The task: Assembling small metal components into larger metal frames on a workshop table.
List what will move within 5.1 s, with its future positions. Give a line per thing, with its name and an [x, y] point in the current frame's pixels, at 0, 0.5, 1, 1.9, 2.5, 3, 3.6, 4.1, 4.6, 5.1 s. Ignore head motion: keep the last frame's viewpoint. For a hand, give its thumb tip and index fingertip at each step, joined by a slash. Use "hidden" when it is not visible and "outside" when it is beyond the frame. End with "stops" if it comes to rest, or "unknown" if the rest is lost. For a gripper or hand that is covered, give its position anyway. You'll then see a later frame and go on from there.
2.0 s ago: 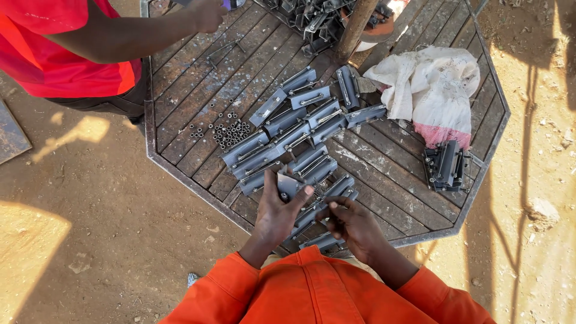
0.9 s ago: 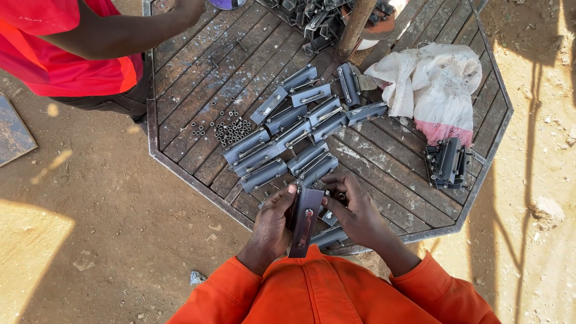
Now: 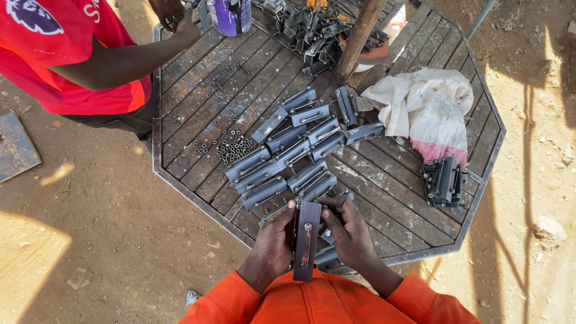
grey metal clamp with bolts: [306, 239] [309, 224] [308, 224] [307, 234] [309, 239] [310, 243] [304, 232] [292, 243] [279, 233] [286, 233]
left hand: [291, 201]/[307, 208] [301, 201]/[310, 210] [303, 198]/[313, 206] [300, 200]/[306, 215] [302, 205]/[310, 218] [305, 207]/[313, 222] [289, 205]/[301, 198] [279, 221]/[278, 223] [273, 209]/[272, 215] [284, 208]/[283, 220]
right hand: [324, 213]/[320, 203] [328, 196]/[324, 212] [332, 196]/[324, 207] [328, 209]/[325, 217] [337, 202]/[341, 241] [334, 216]/[328, 226] [336, 227]/[329, 219] [325, 234]/[319, 235] [305, 257]/[299, 248] [307, 261]/[305, 252]

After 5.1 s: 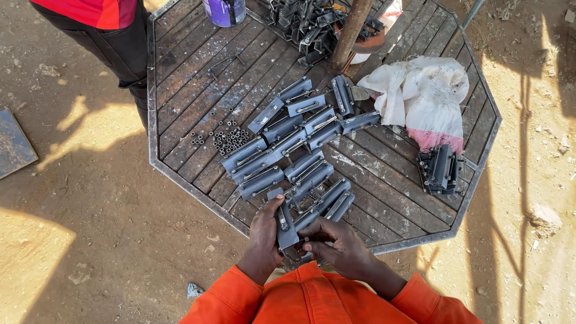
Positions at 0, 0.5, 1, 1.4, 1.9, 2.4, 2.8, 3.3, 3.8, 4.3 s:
grey metal clamp with bolts: [284, 221] [285, 217] [284, 211] [285, 210] [286, 210] [287, 211] [289, 212] [296, 215] [304, 214] [330, 215]
left hand: [282, 196]/[281, 208] [280, 191]/[278, 199] [279, 183]/[263, 183] [279, 183]/[271, 185] [283, 181]/[276, 183] [284, 182]/[279, 187] [287, 185]/[282, 197] [296, 187]/[283, 180] [304, 186]/[293, 177] [339, 191]/[324, 182]
right hand: [304, 246]/[302, 239] [305, 236]/[308, 244] [307, 227]/[309, 240] [310, 236]/[307, 226] [306, 235]/[309, 240] [307, 238]/[306, 234] [309, 238]/[310, 240] [310, 225]/[316, 247] [325, 235]/[328, 248] [342, 232]/[348, 258]

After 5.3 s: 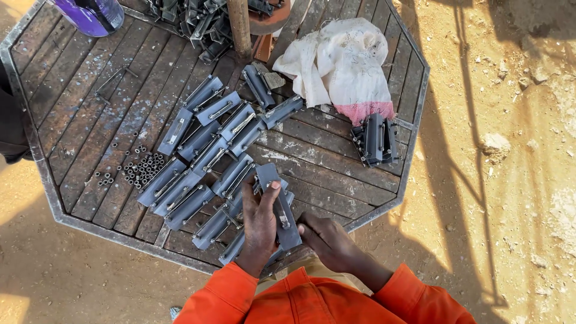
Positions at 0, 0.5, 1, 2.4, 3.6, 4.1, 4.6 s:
grey metal clamp with bolts: [279, 207] [299, 187] [312, 173] [354, 123] stops
grey metal clamp with bolts: [280, 208] [280, 208] [280, 208] [280, 208] [200, 231] [184, 251] [184, 244]
left hand: [274, 183]/[265, 172] [299, 161]/[290, 155] [312, 142]/[293, 142] [287, 216]/[275, 210] [191, 218]/[190, 225] [159, 245]/[167, 240] [160, 234]/[172, 222]
right hand: [299, 229]/[305, 239] [314, 203]/[324, 227] [330, 183]/[332, 205] [334, 147]/[341, 125] [257, 224]/[256, 219] [247, 217]/[247, 217] [237, 218]/[233, 217]

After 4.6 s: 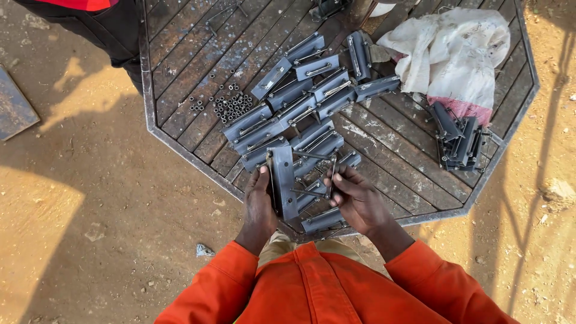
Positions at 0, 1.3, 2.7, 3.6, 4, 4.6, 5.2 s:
grey metal clamp with bolts: [283, 183] [284, 182] [200, 179] [148, 167] [156, 164] [179, 156] [254, 171]
dark steel U-bolt: [326, 176] [290, 180] [214, 177] [162, 169] [168, 166] [189, 158] [256, 178]
handful of small steel nuts: [239, 105] [239, 105] [239, 105] [239, 105] [241, 106] [245, 107] [307, 159]
left hand: [267, 166]/[275, 160] [265, 164]/[274, 167] [192, 150]/[202, 166] [138, 144]/[158, 150] [146, 139]/[162, 149] [176, 136]/[185, 135] [222, 145]/[266, 141]
right hand: [336, 174]/[329, 173] [286, 196]/[291, 188] [224, 97]/[239, 86] [214, 86]/[225, 95] [243, 73]/[239, 86] [233, 89]/[222, 86] [298, 140]/[282, 136]

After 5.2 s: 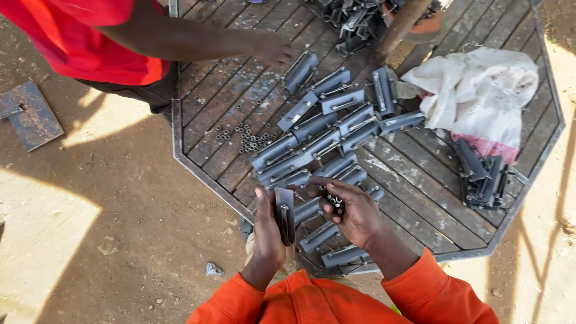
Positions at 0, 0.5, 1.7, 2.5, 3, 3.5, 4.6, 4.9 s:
grey metal clamp with bolts: [284, 216] [346, 247] [309, 253] [322, 250] [363, 245] [359, 243] stops
dark steel U-bolt: [285, 221] [348, 249] [312, 260] [322, 256] [365, 251] [362, 248] stops
handful of small steel nuts: [335, 202] [375, 225] hidden hidden hidden hidden hidden hidden
left hand: [255, 190]/[296, 184] [325, 214]/[339, 218] [305, 222]/[307, 227] [316, 216]/[321, 217] [357, 209]/[363, 213] [351, 206]/[357, 213] [360, 206]/[362, 215] [365, 210]/[364, 221]
right hand: [329, 186]/[312, 180] [367, 216]/[355, 206] [332, 211]/[329, 239] [357, 213]/[336, 231] [393, 211]/[375, 216] [387, 203]/[384, 231] [384, 200]/[392, 232] [380, 202]/[375, 223]

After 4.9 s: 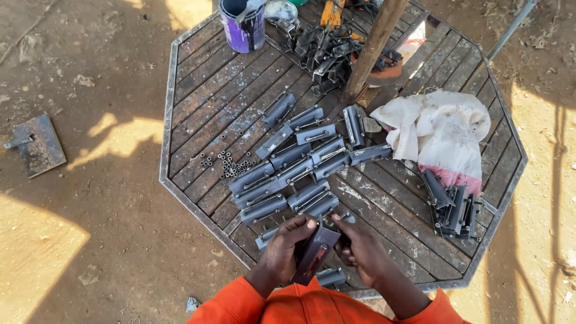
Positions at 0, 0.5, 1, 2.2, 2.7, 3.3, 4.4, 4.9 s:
grey metal clamp with bolts: [315, 253] [296, 243] [291, 238] [292, 235] [293, 234] [293, 227] stops
left hand: [314, 222]/[315, 233] [302, 225]/[288, 229] [279, 216]/[280, 227] [279, 205]/[282, 215] [282, 204]/[282, 215] [283, 200]/[265, 209] [282, 206]/[280, 213] [280, 203]/[275, 209]
right hand: [336, 219]/[332, 239] [332, 237]/[321, 230] [322, 240]/[310, 239] [310, 247]/[303, 239] [310, 250]/[312, 255] [312, 240]/[314, 259] [308, 246]/[313, 263] [310, 243]/[312, 257]

